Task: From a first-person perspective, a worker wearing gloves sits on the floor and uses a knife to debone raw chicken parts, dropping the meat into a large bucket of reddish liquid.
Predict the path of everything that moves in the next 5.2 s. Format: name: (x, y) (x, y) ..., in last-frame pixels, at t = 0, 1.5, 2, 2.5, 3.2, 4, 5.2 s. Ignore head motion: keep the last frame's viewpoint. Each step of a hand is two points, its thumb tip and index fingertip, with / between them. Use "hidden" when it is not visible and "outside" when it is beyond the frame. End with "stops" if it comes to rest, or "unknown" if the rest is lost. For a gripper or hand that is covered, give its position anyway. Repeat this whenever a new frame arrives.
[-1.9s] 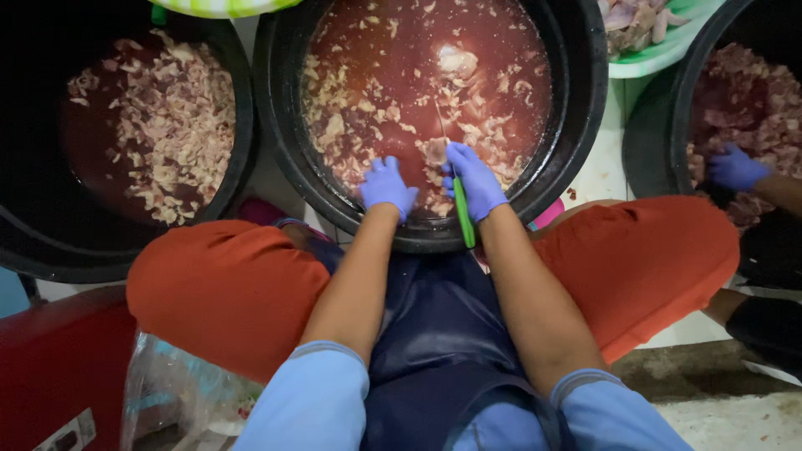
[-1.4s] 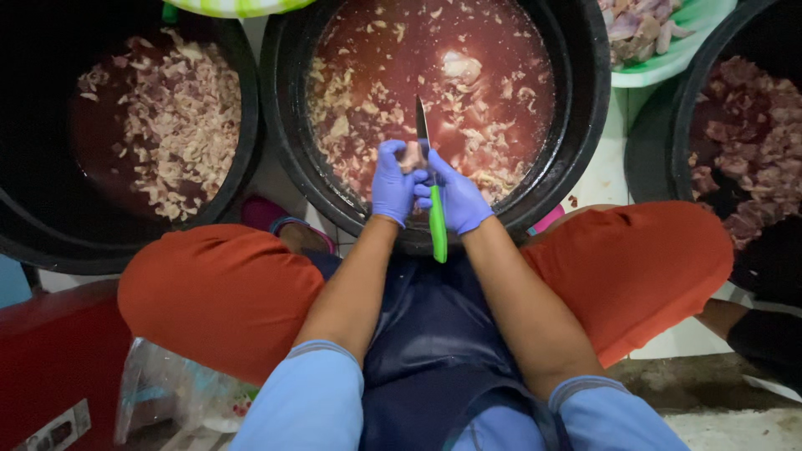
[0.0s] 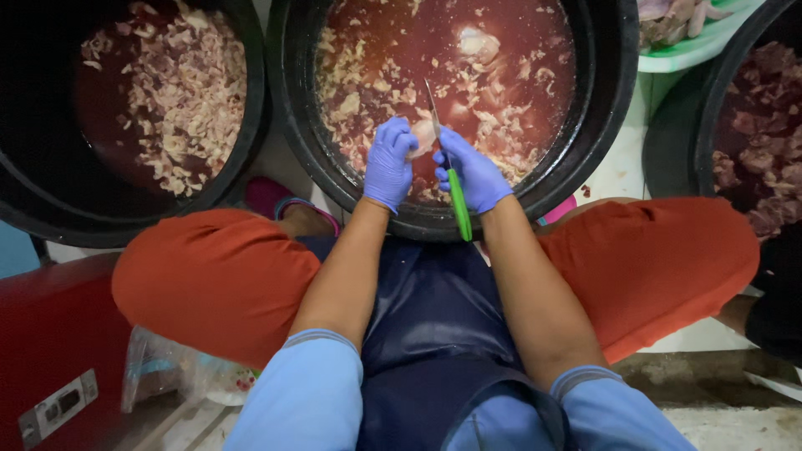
knife with green handle: (447, 163) (438, 151) (394, 173) (358, 174) (323, 172) (319, 154) (335, 177)
pale raw chicken piece: (421, 137) (366, 151) (316, 169) (309, 167) (312, 163) (308, 164) (314, 174)
left hand: (405, 156)/(415, 153) (377, 149)/(371, 130) (300, 156)/(294, 155) (311, 168)/(297, 163) (311, 164)/(301, 164) (312, 168)/(301, 162) (324, 178)/(306, 167)
right hand: (440, 142)/(434, 141) (446, 127)/(425, 135) (393, 175)/(393, 171) (371, 189)/(370, 185) (357, 192)/(347, 187) (335, 170)/(338, 164) (356, 192)/(358, 189)

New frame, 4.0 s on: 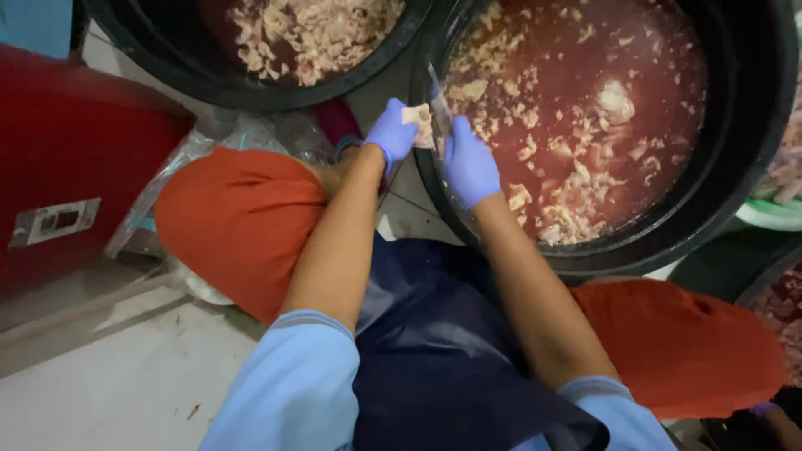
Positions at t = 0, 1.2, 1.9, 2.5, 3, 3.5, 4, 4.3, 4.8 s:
knife with green handle: (445, 125) (443, 154) (432, 150) (448, 175) (421, 143) (449, 178) (530, 199) (557, 200) (561, 204)
pale raw chicken piece: (417, 125) (413, 137) (416, 133) (413, 137) (409, 136) (411, 137) (487, 149) (533, 161) (550, 172)
left hand: (420, 131)/(410, 119) (421, 146)/(409, 126) (415, 145)/(410, 137) (415, 140)/(404, 131) (416, 148)/(407, 136) (414, 143)/(406, 130) (506, 168)/(501, 147) (531, 183)/(534, 166) (556, 192)/(554, 177)
right hand: (451, 149)/(454, 145) (455, 179)/(456, 176) (450, 183)/(444, 179) (460, 209)/(461, 203) (437, 171)/(434, 166) (462, 212)/(463, 207) (550, 191)/(509, 210) (570, 197)/(541, 208) (577, 184)/(566, 185)

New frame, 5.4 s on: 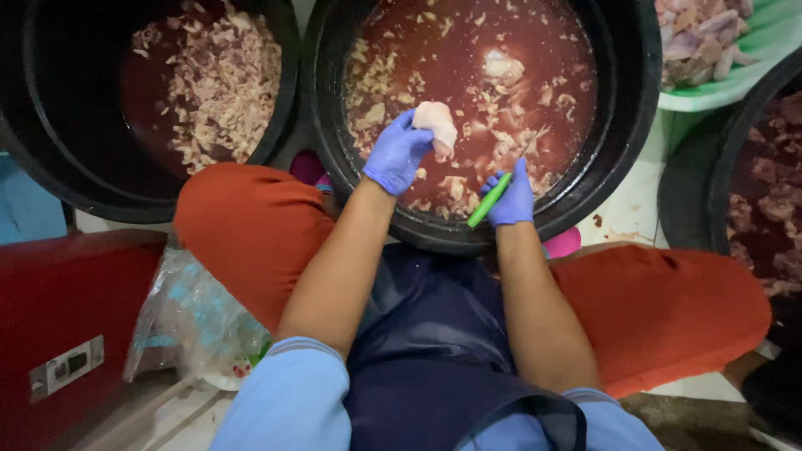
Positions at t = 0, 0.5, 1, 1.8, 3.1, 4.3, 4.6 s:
knife with green handle: (509, 174) (508, 171) (508, 176) (525, 164) (504, 166) (532, 175) (509, 154)
left hand: (439, 140)/(434, 108) outside (420, 145)/(407, 110) (440, 177)/(441, 152) (451, 159)/(447, 154) (488, 128)/(505, 107) (465, 155)/(488, 132)
right hand: (526, 156)/(500, 176) (522, 157)/(499, 176) (524, 158)/(499, 179) (535, 150)/(519, 153) (509, 150)/(508, 156) (505, 161)/(532, 82) (496, 149)/(492, 104)

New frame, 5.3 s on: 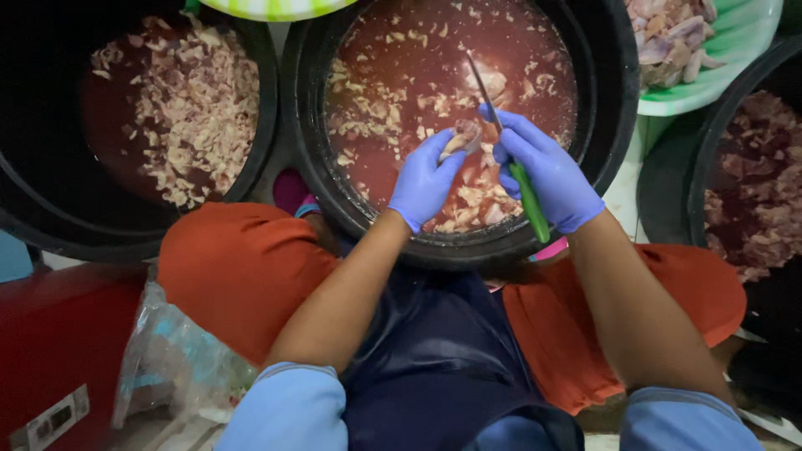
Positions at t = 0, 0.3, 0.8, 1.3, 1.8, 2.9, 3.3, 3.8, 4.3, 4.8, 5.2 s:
knife with green handle: (508, 150) (492, 176) (498, 142) (514, 139) (507, 141) (512, 150) (523, 163) (522, 176) (509, 205) stops
pink raw chicken piece: (461, 139) (459, 138) (472, 142) (480, 154) (491, 139) (462, 135) (455, 137) (463, 129) (467, 136) (458, 135) (463, 140)
left hand: (463, 160)/(457, 140) (461, 153)/(460, 138) (466, 143)/(474, 145) (468, 152)/(471, 160) (474, 144)/(483, 136) (455, 169)/(461, 129) (444, 154)/(461, 129) (445, 132)/(465, 108) (447, 143)/(458, 119) (440, 147)/(455, 123) (444, 148)/(458, 130)
right hand: (505, 141)/(489, 118) (475, 159)/(469, 120) (476, 154)/(481, 126) (483, 159)/(494, 149) (485, 167)/(499, 141) (505, 140)/(493, 118) (521, 128)/(484, 109) (507, 157)/(487, 123) (483, 179)/(472, 136) (473, 171)/(461, 136) (461, 167)/(455, 133)

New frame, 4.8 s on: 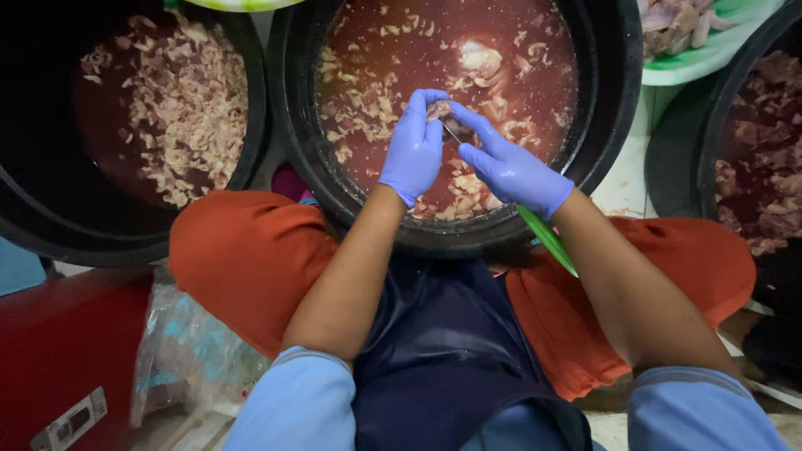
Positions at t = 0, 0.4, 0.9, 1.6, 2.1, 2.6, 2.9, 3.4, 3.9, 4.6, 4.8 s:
knife with green handle: (504, 193) (503, 190) (492, 192) (486, 211) (474, 218) (459, 223) (450, 224) (456, 220) (469, 213) (449, 222) (466, 206)
pink raw chicken piece: (449, 119) (454, 124) (447, 118) (432, 135) (443, 146) (422, 153) (419, 160) (435, 152) (425, 155) stops
left hand: (431, 133)/(446, 107) (435, 134)/(449, 114) (439, 117)/(443, 110) (433, 138)/(441, 118) (436, 145)/(455, 130) (419, 146)/(431, 131) (421, 145)/(434, 131) (438, 149)/(442, 129) (419, 154)/(424, 124) (426, 151)/(436, 132) (422, 157)/(433, 137)
right hand: (466, 156)/(453, 120) (454, 152)/(445, 117) (454, 140)/(447, 111) (474, 145)/(479, 119) (450, 166)/(448, 141) (435, 170)/(429, 154) (426, 176)/(423, 154) (438, 167)/(437, 149) (451, 165)/(445, 174) (421, 167)/(423, 149) (461, 149)/(462, 139)

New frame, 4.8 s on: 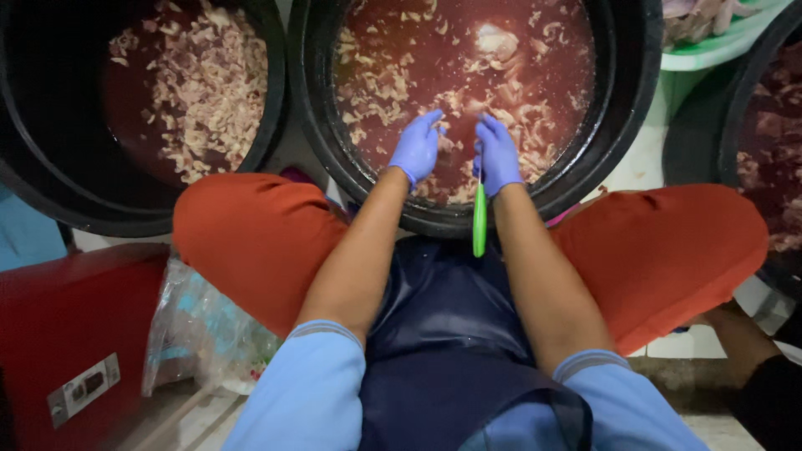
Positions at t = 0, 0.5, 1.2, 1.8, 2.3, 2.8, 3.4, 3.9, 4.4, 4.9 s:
knife with green handle: (480, 182) (461, 193) (472, 187) (478, 182) (487, 177) (510, 167) (504, 180) (504, 182) (537, 150) (569, 133)
pink raw chicken piece: (440, 128) (428, 114) (434, 111) hidden hidden hidden hidden hidden hidden hidden
slender raw chicken piece: hidden hidden hidden hidden hidden hidden hidden (454, 121) (491, 116) (507, 102)
left hand: (437, 130)/(448, 111) (418, 123)/(426, 88) (413, 116)/(419, 85) outside (422, 133)/(406, 110) (479, 158)/(484, 157) (430, 167)/(431, 165) (462, 125)/(458, 114) (516, 127)/(520, 114) (521, 116)/(523, 91)
right hand: (476, 123)/(478, 114) (438, 143)/(446, 117) (465, 128)/(457, 116) (478, 123)/(476, 116) (505, 131)/(481, 130) (541, 116)/(514, 114) (518, 129)/(498, 131) (516, 129)/(496, 130) (499, 114)/(507, 110) (530, 88)/(532, 94)

